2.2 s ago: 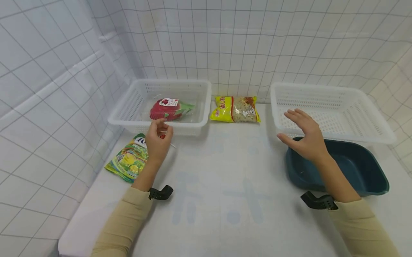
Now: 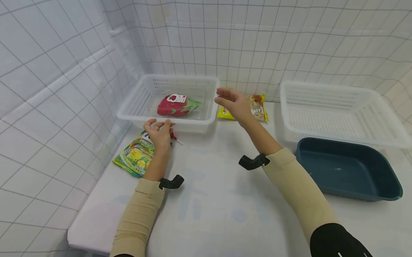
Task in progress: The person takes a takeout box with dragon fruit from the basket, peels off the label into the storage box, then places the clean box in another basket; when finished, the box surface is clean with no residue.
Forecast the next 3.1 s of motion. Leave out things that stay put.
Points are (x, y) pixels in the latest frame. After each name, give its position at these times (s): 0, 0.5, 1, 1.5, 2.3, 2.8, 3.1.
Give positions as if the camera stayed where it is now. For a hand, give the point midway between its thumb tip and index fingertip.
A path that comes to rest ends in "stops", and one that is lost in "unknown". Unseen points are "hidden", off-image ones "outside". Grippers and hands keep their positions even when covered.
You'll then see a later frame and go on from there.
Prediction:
right hand: (210, 95) (196, 84) (190, 88) (188, 99) (186, 99) (190, 97) (192, 95)

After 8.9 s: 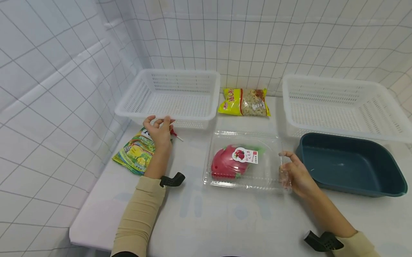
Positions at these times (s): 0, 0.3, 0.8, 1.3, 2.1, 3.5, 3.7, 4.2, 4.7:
left hand: (155, 116) (155, 116) (156, 117) (175, 122) (200, 141) (207, 151) stops
right hand: (275, 161) (274, 160) (274, 162) (278, 159) (275, 156) (250, 154) (249, 154) (248, 150) (249, 147)

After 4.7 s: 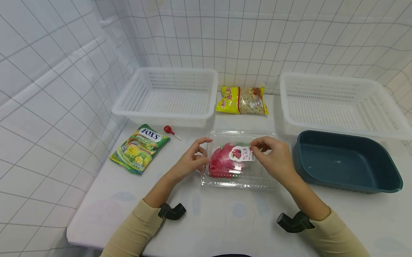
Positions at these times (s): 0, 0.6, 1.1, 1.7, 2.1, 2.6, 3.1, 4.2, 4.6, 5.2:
white and red dragon fruit label: (242, 153) (249, 148) (263, 147) (285, 147) (297, 149) (312, 151) (319, 155) (313, 164) (312, 167) (312, 167)
right hand: (247, 146) (255, 139) (269, 140) (292, 141) (304, 143) (320, 144) (325, 150) (314, 158) (319, 156) (340, 147)

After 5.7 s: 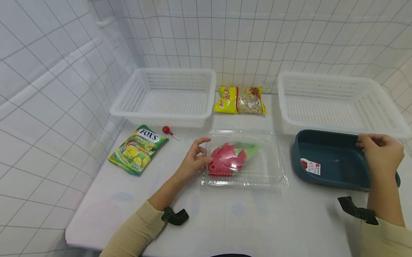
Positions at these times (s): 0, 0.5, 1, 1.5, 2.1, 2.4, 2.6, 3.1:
clear plastic takeout box with dragon fruit: (244, 157) (246, 158) (248, 153) (257, 141) (278, 120) (291, 112) (297, 107) hidden
left hand: (204, 149) (205, 150) (205, 143) (212, 129) (229, 107) (239, 100) (245, 95) unknown

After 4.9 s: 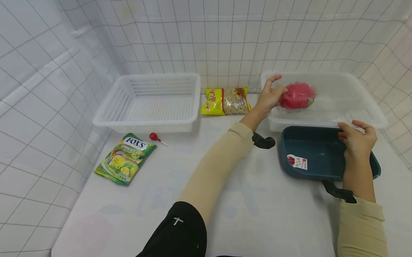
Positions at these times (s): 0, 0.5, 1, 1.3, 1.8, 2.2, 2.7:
clear plastic takeout box with dragon fruit: (313, 95) (310, 100) (310, 104) (310, 104) (314, 104) stops
left hand: (277, 83) (276, 85) (280, 86) (281, 86) (285, 88) (286, 89) unknown

